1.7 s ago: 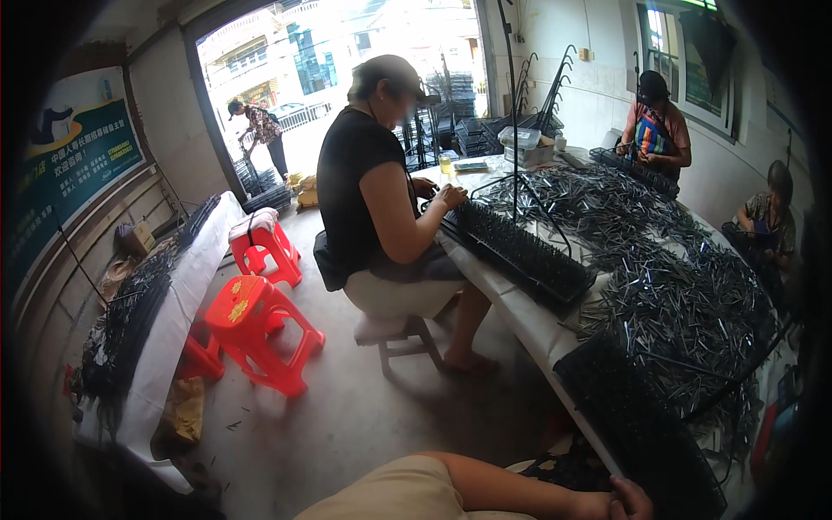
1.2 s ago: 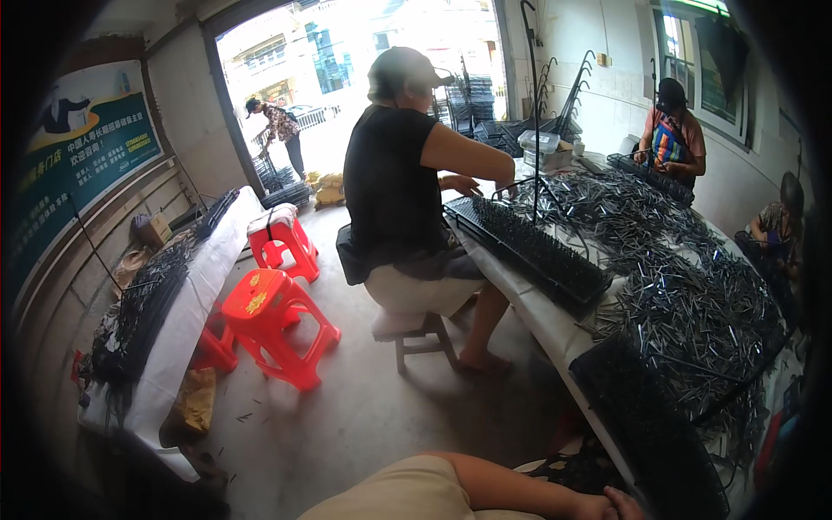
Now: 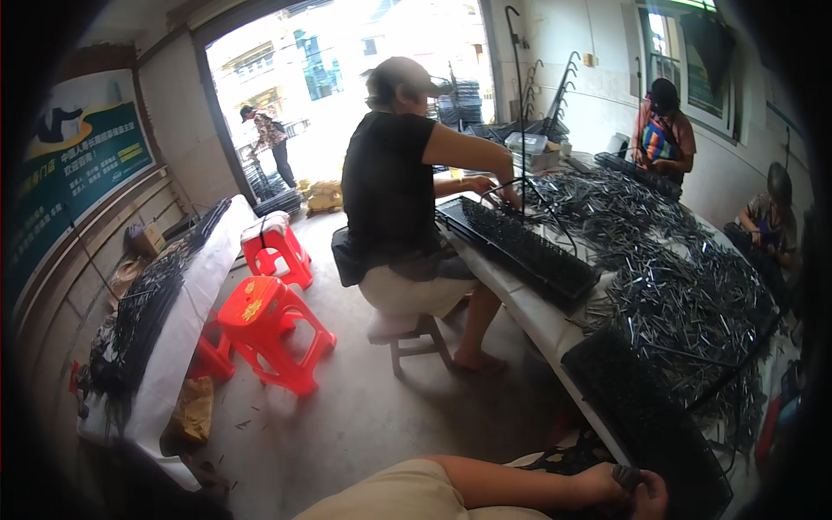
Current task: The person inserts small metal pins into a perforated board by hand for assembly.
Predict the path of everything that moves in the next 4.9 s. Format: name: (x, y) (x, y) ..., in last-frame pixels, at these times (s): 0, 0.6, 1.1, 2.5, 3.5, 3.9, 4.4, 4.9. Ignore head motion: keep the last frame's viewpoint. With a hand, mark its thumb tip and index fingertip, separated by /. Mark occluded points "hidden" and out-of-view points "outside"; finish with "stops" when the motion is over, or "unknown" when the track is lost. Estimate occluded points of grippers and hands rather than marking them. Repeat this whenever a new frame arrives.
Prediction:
bundle of metal pins: (627, 477) (607, 472) (609, 467) (601, 471) stops
left hand: (626, 497)/(630, 493) (611, 490)/(614, 488) (611, 485)/(617, 483) (604, 490)/(605, 487) stops
right hand: (641, 480)/(636, 473) (625, 478)/(626, 470) (627, 474)/(631, 464) (689, 422)/(695, 414) (692, 426)/(699, 413) stops

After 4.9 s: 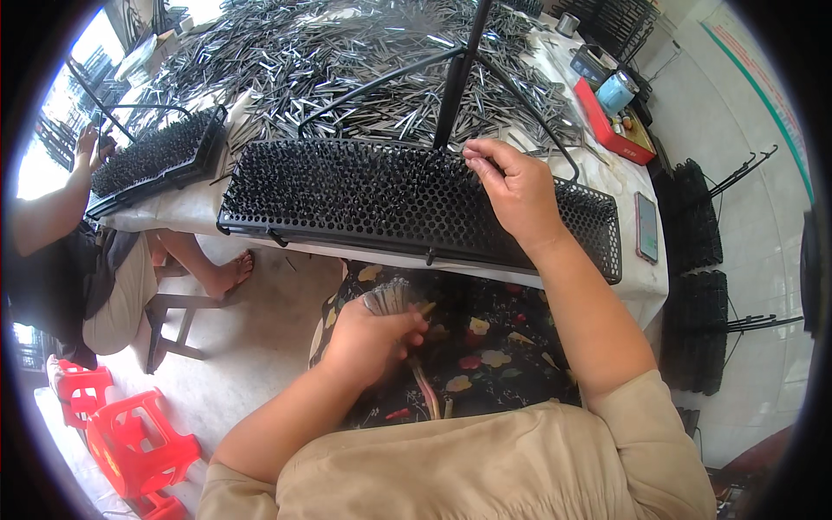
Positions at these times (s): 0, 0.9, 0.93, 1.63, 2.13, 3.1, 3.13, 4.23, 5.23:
bundle of metal pins: (387, 299) (387, 300) (387, 300) (387, 299) (387, 300) (396, 296) (397, 296) (392, 299) (404, 304)
left hand: (415, 315)/(414, 312) (417, 315)/(414, 311) (417, 315)/(414, 311) (418, 316)/(414, 310) (415, 316)/(413, 309) (420, 313)/(418, 310) (422, 312)/(420, 310) (420, 311)/(419, 303) (427, 320)/(432, 310)
right hand: (474, 161)/(471, 146) (487, 165)/(480, 153) (487, 166)/(480, 155) (486, 177)/(474, 167) (477, 174)/(466, 161) (477, 141)/(470, 113) (477, 140)/(470, 113) (465, 188)/(464, 164) (431, 293)/(422, 270)

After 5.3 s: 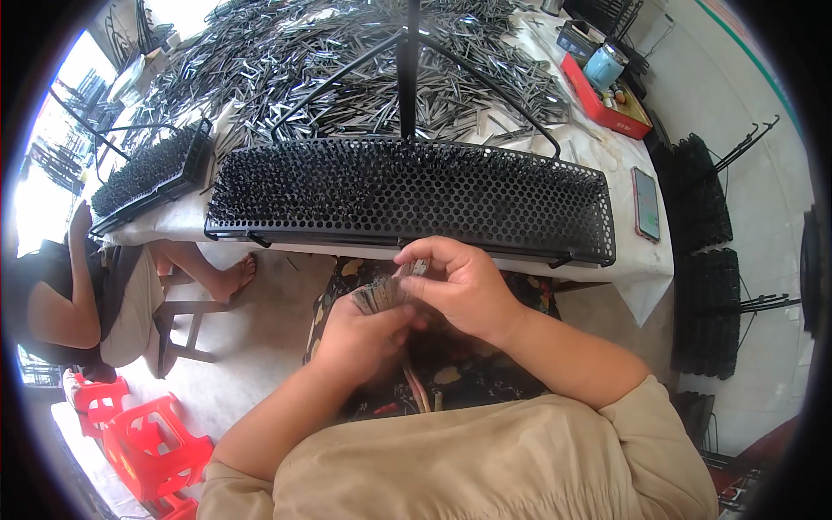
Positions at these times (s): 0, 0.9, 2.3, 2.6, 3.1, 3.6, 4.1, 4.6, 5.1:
right hand: (406, 282)/(396, 259) (481, 158)/(480, 137) (489, 159)/(483, 137) (489, 159)/(484, 137) (498, 161)/(494, 140) (499, 158)/(496, 136) (500, 160)/(494, 140) (507, 161)/(499, 135) (511, 161)/(500, 133)

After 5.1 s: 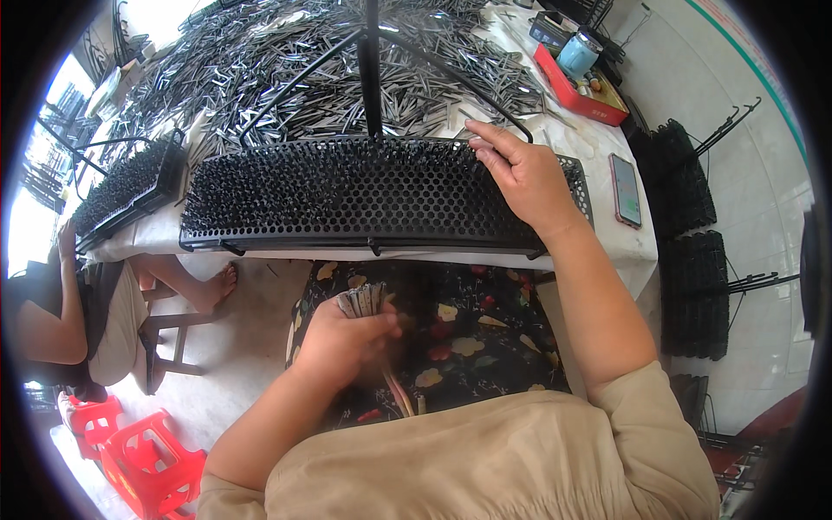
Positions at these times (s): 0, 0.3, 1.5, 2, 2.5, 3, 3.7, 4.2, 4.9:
bundle of metal pins: (361, 302) (362, 302) (375, 304) (376, 295) (413, 291) (396, 291) (401, 294) (367, 301) (371, 303)
left hand: (390, 317)/(390, 309) (390, 317)/(388, 309) (403, 317)/(413, 304) (404, 307)/(413, 297) (430, 305)/(437, 302) (419, 303)/(424, 303) (425, 304)/(426, 306) (397, 310)/(399, 313) (399, 314)/(397, 312)
right hand: (483, 153)/(471, 125) (482, 153)/(470, 125) (395, 305)/(384, 296) (404, 276)/(393, 255) (426, 293)/(418, 277) (418, 277)/(410, 265) (429, 279)/(420, 270) (497, 192)/(491, 176) (507, 154)/(503, 135)

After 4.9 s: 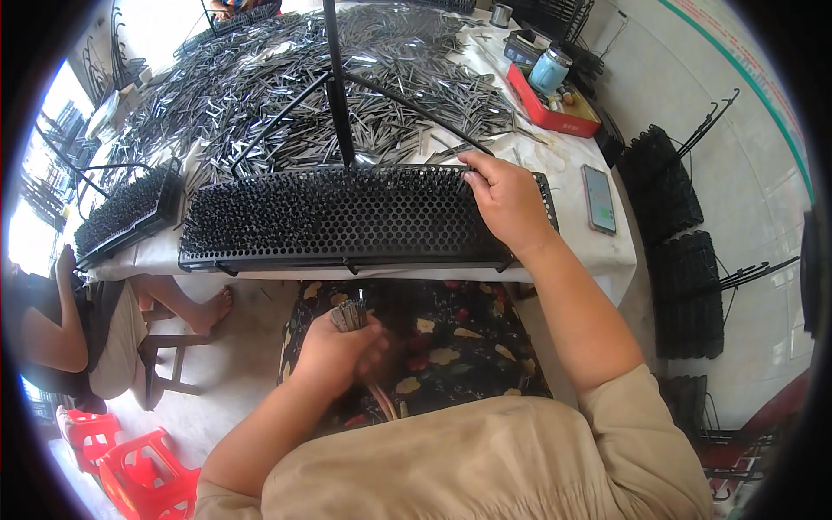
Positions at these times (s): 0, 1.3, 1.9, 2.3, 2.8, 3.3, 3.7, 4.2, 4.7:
right hand: (469, 174)/(464, 157) (477, 173)/(474, 160) (484, 175)/(480, 155) (485, 174)/(482, 155) (486, 169)/(484, 155) (488, 171)/(487, 152) (490, 170)/(489, 154) stops

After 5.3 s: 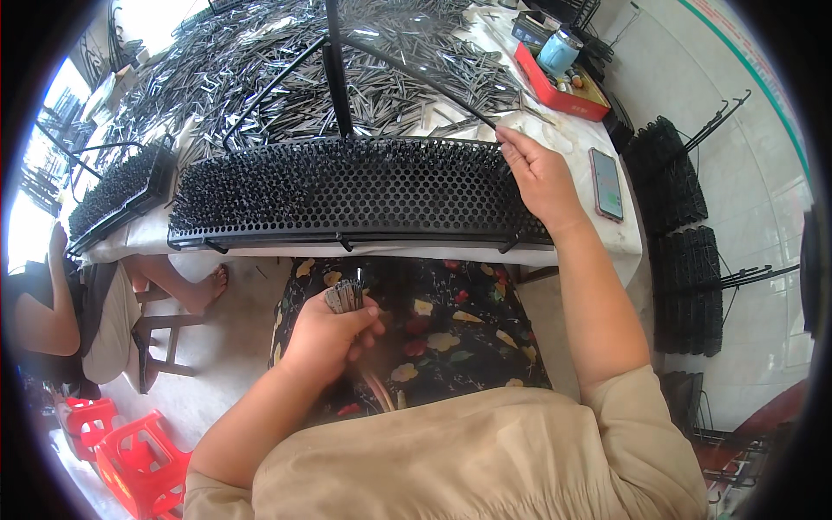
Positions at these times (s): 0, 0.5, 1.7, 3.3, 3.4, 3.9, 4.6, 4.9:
bundle of metal pins: (345, 298) (411, 287) (427, 270) (414, 285) stops
left hand: (373, 309)/(374, 307) (444, 308)/(448, 307) (454, 284)/(459, 283) (438, 294)/(439, 299) stops
right hand: (504, 146)/(502, 131) (430, 297)/(414, 280) (461, 262)/(453, 232) (543, 159)/(544, 145) (538, 156)/(540, 142) (527, 158)/(527, 138) (530, 160)/(531, 138) (532, 161)/(534, 136)

